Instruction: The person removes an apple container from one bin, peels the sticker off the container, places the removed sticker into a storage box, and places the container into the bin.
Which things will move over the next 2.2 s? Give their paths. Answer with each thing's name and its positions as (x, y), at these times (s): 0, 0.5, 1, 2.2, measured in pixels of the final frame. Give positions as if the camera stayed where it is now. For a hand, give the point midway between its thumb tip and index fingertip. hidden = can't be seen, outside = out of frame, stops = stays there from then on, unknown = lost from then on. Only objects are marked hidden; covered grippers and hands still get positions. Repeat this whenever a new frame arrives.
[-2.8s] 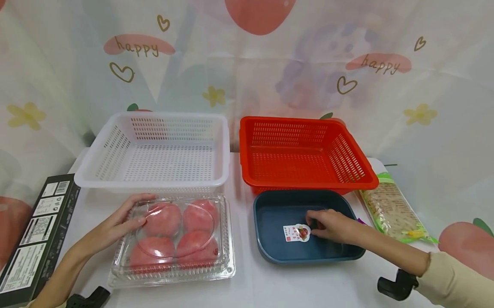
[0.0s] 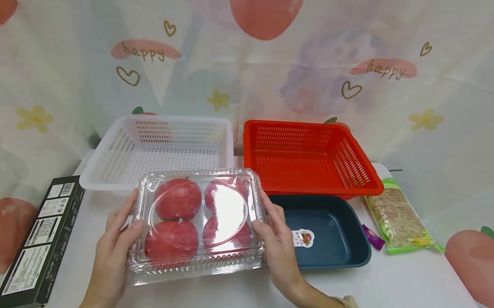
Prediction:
clear plastic container of apples: (198, 222) (185, 189) (168, 140) (169, 157)
left hand: (148, 205) (134, 182) (138, 123) (145, 148)
right hand: (264, 202) (255, 173) (214, 131) (211, 150)

